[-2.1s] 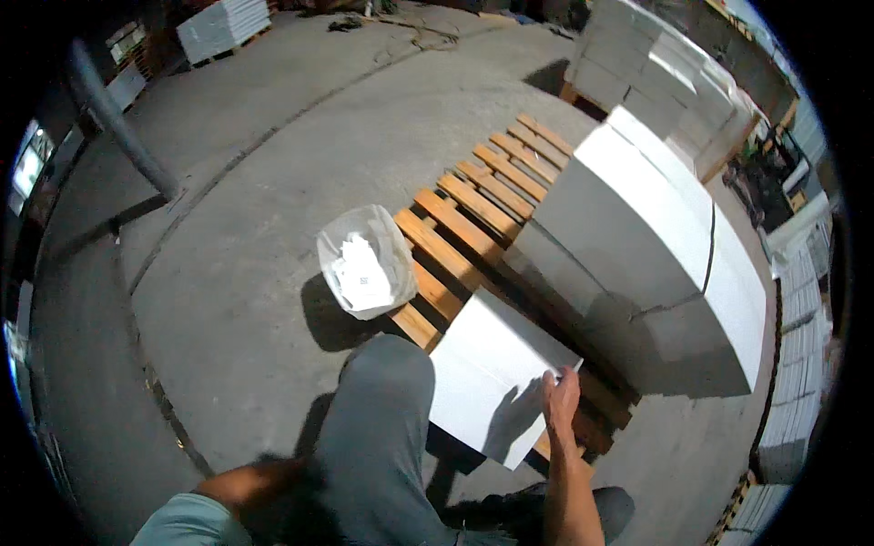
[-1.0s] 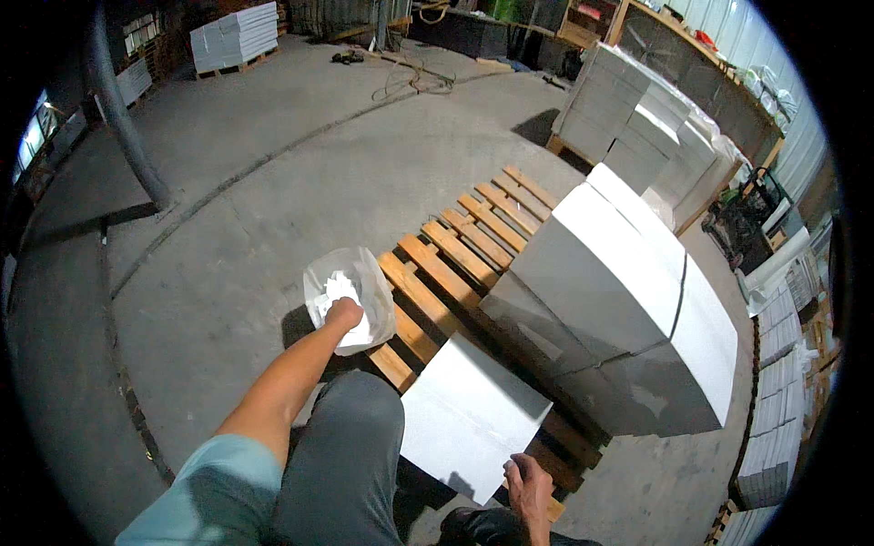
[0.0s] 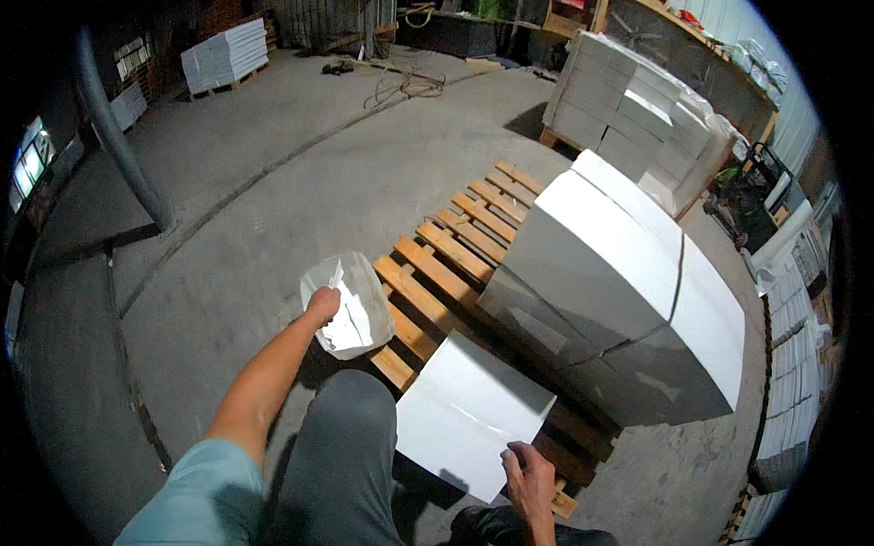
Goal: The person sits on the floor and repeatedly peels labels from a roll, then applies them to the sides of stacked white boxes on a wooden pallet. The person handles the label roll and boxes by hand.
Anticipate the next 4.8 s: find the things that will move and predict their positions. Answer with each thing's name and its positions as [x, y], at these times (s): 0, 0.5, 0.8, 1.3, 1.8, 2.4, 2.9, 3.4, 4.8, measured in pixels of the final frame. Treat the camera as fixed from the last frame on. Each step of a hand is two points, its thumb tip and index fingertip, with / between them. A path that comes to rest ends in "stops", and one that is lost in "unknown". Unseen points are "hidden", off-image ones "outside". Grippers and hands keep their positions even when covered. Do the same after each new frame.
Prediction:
translucent plastic tub of paper scraps: [347, 306] [347, 306] [347, 306] [336, 302] [335, 309] [459, 342] [524, 523] [503, 508] [472, 474]
stack of printed labels: [335, 280] [508, 399] [515, 452] [575, 432] [601, 434] [668, 451] [670, 473] [666, 465] [450, 475]
left hand: [336, 290]/[333, 302] [478, 412]/[478, 384] [490, 470]/[496, 437] [395, 333]/[380, 325] [371, 337]/[364, 335] [460, 390]/[455, 384] outside [411, 507]/[420, 501] [496, 432]/[491, 461]
right hand: [509, 452]/[513, 446] [558, 442]/[534, 438] [541, 458]/[533, 452] [614, 444]/[606, 438] [633, 453]/[626, 444] [681, 484]/[675, 476] [675, 507]/[671, 500] [675, 494]/[669, 494] [490, 466]/[494, 461]

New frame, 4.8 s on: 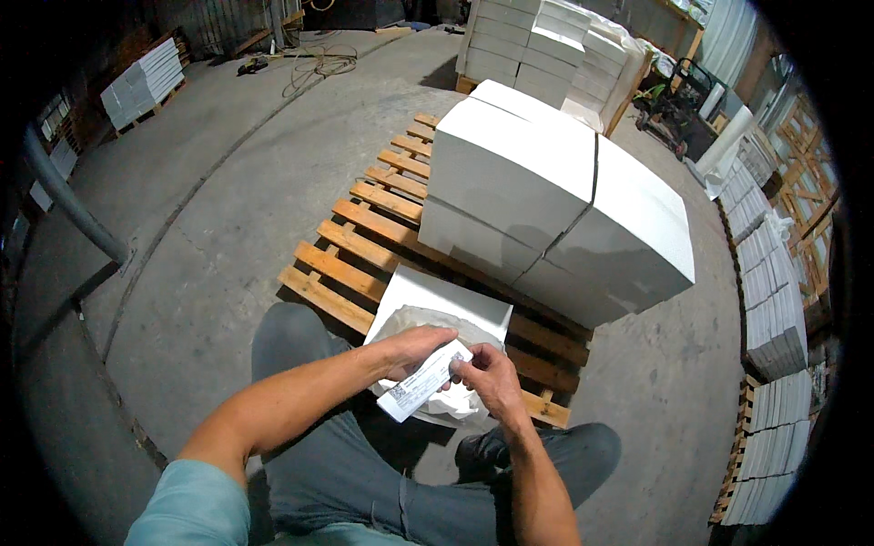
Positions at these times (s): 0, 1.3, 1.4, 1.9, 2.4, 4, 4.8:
stack of printed labels: [425, 381] [428, 382] [428, 380] [411, 400] [422, 376] [417, 379] [412, 379]
white QR code label: hidden hidden hidden [459, 353] [441, 375] [439, 372] [465, 352]
left hand: [454, 330]/[460, 361] [449, 328]/[467, 362] [449, 327]/[465, 361] [455, 326]/[471, 343] [469, 347]/[470, 348] [466, 349]/[468, 348] [462, 359]/[464, 348]
right hand: [456, 361]/[461, 359] [473, 351]/[474, 345] [472, 351]/[474, 346] [504, 340]/[500, 343] [482, 349]/[480, 354] [479, 351]/[474, 353] [474, 353]/[476, 355]

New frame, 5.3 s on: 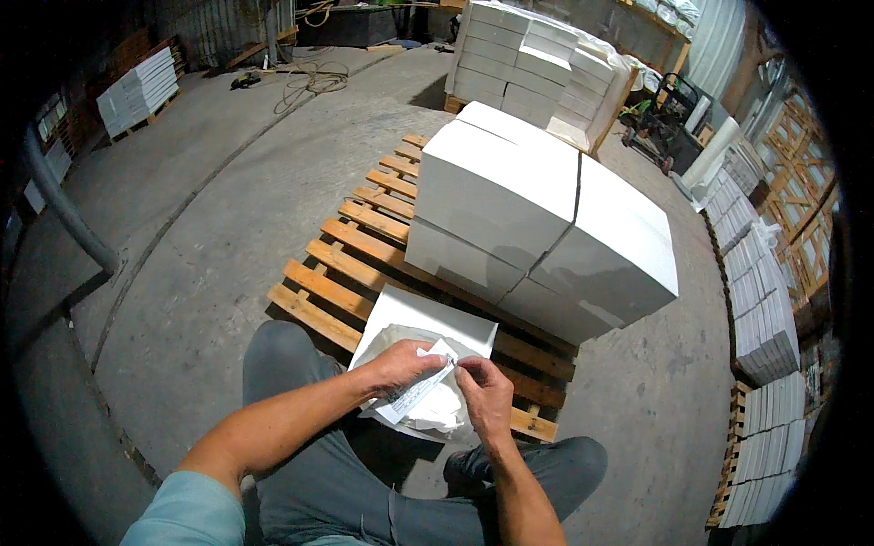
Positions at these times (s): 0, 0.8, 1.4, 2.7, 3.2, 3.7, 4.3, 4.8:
white QR code label: [418, 390] [438, 392] [469, 398] [484, 351] [494, 349] [485, 307] [451, 283] [452, 281]
left hand: [443, 359]/[446, 364] [442, 347]/[449, 365] [443, 363]/[441, 364] [472, 362]/[460, 362] [459, 361]/[452, 361] [451, 298]/[448, 302] [421, 277]/[416, 278] [422, 278]/[421, 278]
right hand: [461, 370]/[462, 363] [467, 362]/[464, 365] [465, 363]/[464, 367] [508, 346]/[513, 344] [537, 347]/[533, 347] [522, 327]/[516, 327] [473, 295]/[468, 298] [466, 291]/[464, 291]

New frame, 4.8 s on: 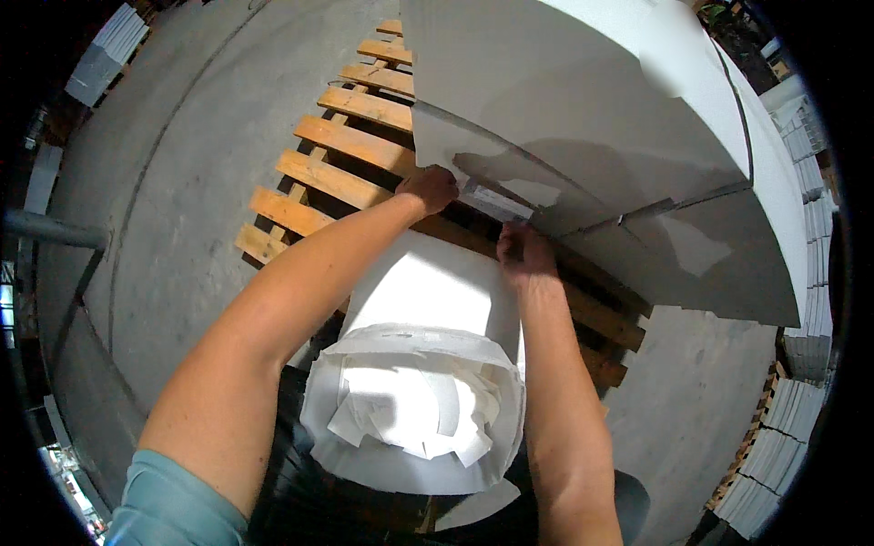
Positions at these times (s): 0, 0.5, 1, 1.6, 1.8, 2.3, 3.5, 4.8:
stack of printed labels: hidden hidden hidden hidden hidden hidden [403, 464] [418, 485]
white QR code label: [494, 203] [492, 195] [484, 190] [493, 191] [467, 183] [444, 175] hidden hidden
left hand: [446, 196]/[445, 193] [456, 187]/[450, 188] [444, 185]/[444, 184] [471, 194]/[468, 183] [455, 195]/[443, 178] [420, 177]/[405, 177] [493, 438]/[502, 433] [472, 418]/[502, 462]
right hand: [516, 223]/[512, 222] [520, 215]/[515, 212] [517, 202]/[511, 206] [509, 200]/[510, 197] [480, 202]/[484, 195] [448, 204]/[452, 199] unknown

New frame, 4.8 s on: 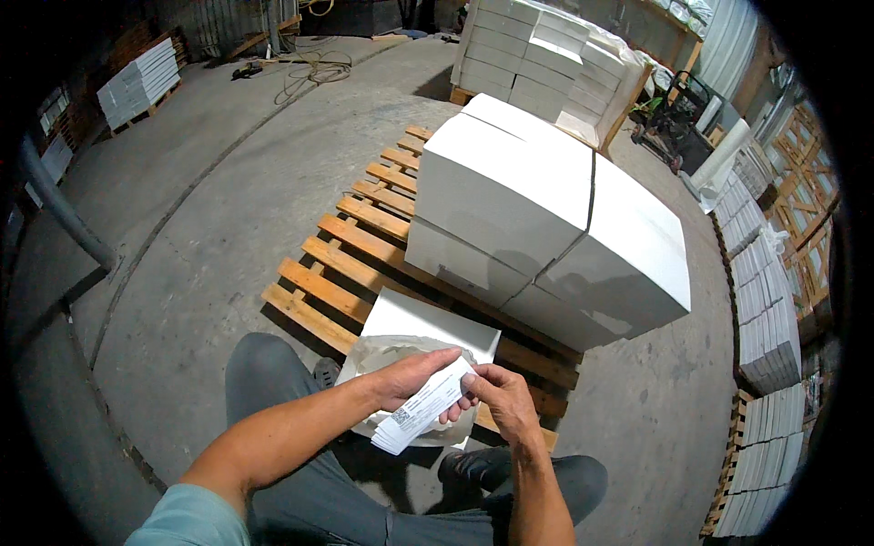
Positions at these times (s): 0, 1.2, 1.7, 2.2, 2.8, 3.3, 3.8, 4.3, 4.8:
stack of printed labels: [423, 405] [393, 422] [389, 418] [381, 412] [385, 410] [383, 411] [381, 412] [379, 413] hidden
left hand: [454, 350]/[473, 385] [463, 362]/[467, 373] [462, 363]/[469, 371] [461, 370]/[459, 369] [458, 371]/[457, 371] [460, 375]/[457, 369] [458, 374]/[456, 368] [450, 364]/[450, 363] [453, 372]/[454, 374]
right hand: [469, 376]/[463, 375] [482, 365]/[477, 368] [494, 362]/[479, 366] [482, 369]/[476, 373] [478, 373]/[472, 373] [474, 372]/[471, 376] [475, 373]/[468, 371] [474, 370]/[476, 365] [472, 370]/[469, 373]

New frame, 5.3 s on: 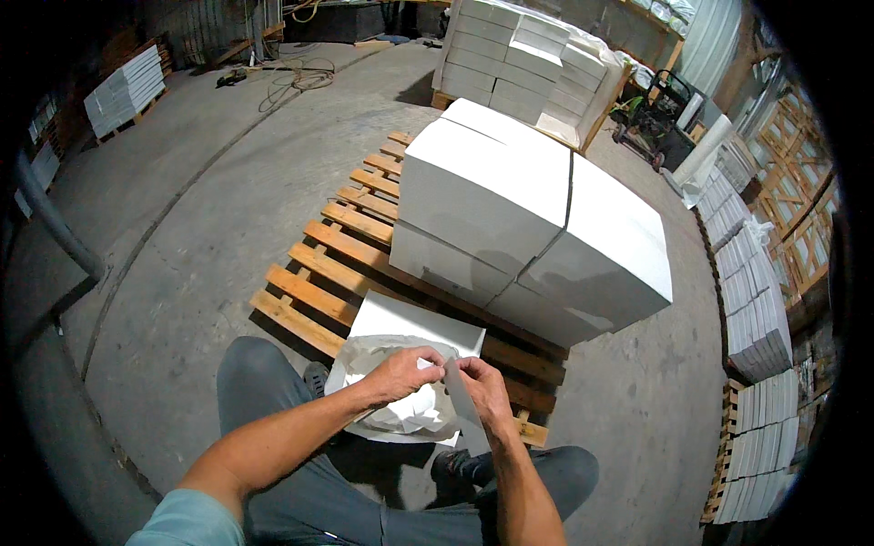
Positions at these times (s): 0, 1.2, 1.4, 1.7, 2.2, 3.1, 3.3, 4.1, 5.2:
white QR code label: [464, 404] [483, 357] [466, 359] [473, 352] [475, 331] [452, 277] [453, 274] [449, 267] [438, 262]
left hand: [441, 372]/[441, 372] [440, 353]/[438, 361] [447, 364]/[439, 367] [440, 373]/[435, 372] [437, 336]/[434, 337] [423, 265]/[419, 266] [427, 259]/[425, 256] [424, 251]/[420, 246] [405, 246]/[402, 247]
right hand: [451, 365]/[449, 372] [511, 347]/[515, 344] [493, 347]/[499, 345] [516, 341]/[512, 342] [518, 336]/[514, 334] [478, 293]/[473, 296] [475, 290]/[473, 292] [474, 271]/[469, 279] [468, 287]/[472, 290]

